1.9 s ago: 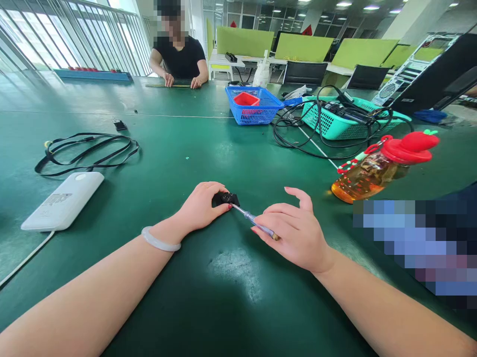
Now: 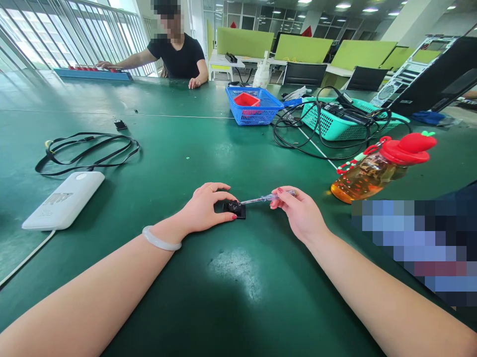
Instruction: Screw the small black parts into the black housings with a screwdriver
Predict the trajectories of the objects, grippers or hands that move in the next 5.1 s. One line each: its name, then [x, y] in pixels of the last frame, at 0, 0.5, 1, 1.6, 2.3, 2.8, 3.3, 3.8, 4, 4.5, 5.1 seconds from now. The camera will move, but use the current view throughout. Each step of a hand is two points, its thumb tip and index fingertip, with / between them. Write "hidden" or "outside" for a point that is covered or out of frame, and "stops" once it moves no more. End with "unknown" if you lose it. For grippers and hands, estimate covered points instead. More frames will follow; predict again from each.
clear-handled screwdriver: [268, 198] [270, 199] [286, 204] [265, 221] [271, 206] [259, 226] [256, 228] [264, 218] [259, 218] [260, 212] [277, 193]
left hand: [234, 216]/[237, 203] [235, 216]/[238, 203] [234, 214]/[236, 201] [232, 216]/[232, 202] [234, 221]/[228, 204] [234, 223]/[227, 204] [234, 224]/[227, 204] [235, 221]/[228, 205] [235, 218]/[229, 204] [236, 217]/[232, 202] [218, 188]/[221, 179]
right hand: [277, 189]/[275, 193] [280, 188]/[279, 192] [294, 192]/[294, 201] [263, 222]/[263, 224] [274, 205]/[273, 208] [254, 233]/[255, 229] [251, 235]/[251, 230] [263, 223]/[261, 221] [259, 222]/[257, 219] [260, 213]/[258, 213] [300, 183]/[291, 189]

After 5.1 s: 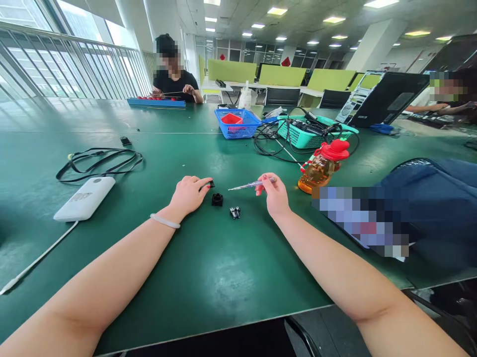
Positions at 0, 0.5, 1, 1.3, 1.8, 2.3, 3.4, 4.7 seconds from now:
clear-handled screwdriver: [250, 184] [251, 196] [257, 193] [255, 195] [255, 197] [255, 198] [253, 196] [250, 198]
black plastic housing: [217, 199] [228, 208] [240, 218] [225, 235] [96, 243] [86, 249] [87, 241] [75, 257]
left hand: [209, 185]/[211, 180] [222, 197]/[227, 187] [249, 225]/[246, 214] [229, 242]/[232, 235] [96, 254]/[111, 238] [93, 259]/[98, 247] [65, 241]/[77, 232] [61, 257]/[83, 239]

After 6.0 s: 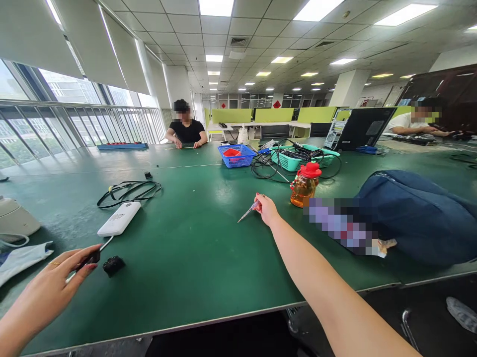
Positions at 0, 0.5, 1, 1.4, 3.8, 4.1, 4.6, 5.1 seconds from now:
clear-handled screwdriver: [249, 211] [249, 211] [250, 213] [256, 211] hidden [233, 209] [243, 214] [238, 218]
black plastic housing: [113, 266] [119, 259] [148, 251] [170, 244] [220, 211] [220, 211] [222, 215] [222, 214]
left hand: [91, 259]/[101, 246] [122, 259]/[124, 249] unknown

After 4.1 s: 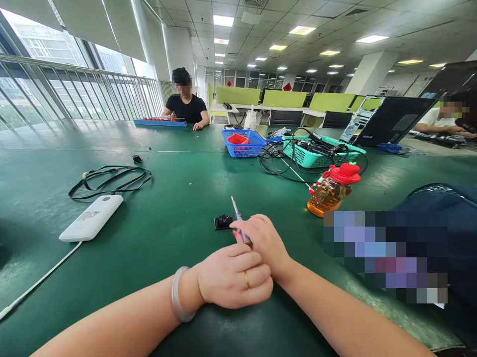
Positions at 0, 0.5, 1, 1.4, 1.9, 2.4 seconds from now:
clear-handled screwdriver: [239, 219] [253, 230] [243, 226] [237, 231] stops
drink bottle with red lid: [332, 190] [332, 190] [332, 190] [325, 191] [333, 190] [346, 192]
left hand: [265, 278]/[268, 278] [228, 229]/[227, 213] [226, 225]/[228, 216] stops
right hand: [237, 230]/[231, 228] [253, 229]/[249, 236] [232, 242]/[238, 232] [319, 166]/[330, 154] [341, 159]/[358, 162] [350, 169]/[371, 166]

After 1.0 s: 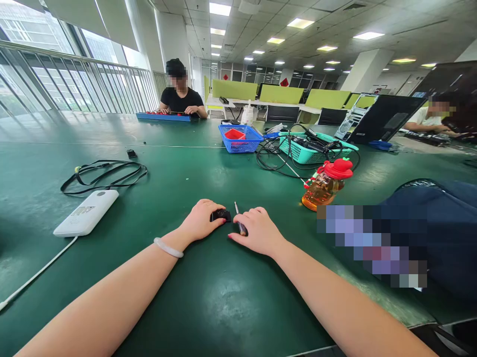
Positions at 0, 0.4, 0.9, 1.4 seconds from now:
drink bottle with red lid: [326, 184] [319, 186] [327, 186] [338, 187]
right hand: [229, 235]/[235, 226] [314, 162]/[325, 150] [335, 155]/[351, 158] [343, 164]/[363, 162]

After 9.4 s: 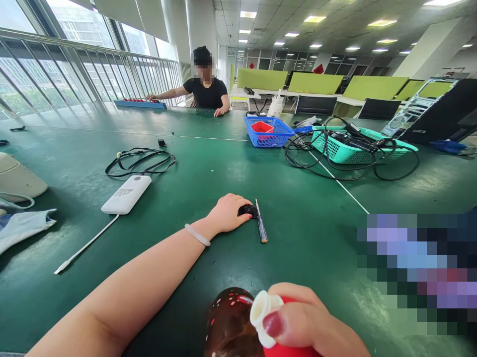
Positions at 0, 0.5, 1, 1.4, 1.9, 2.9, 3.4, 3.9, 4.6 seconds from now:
drink bottle with red lid: hidden hidden [252, 321] [253, 310] [257, 302] [258, 306] [255, 306] [256, 305] [392, 183]

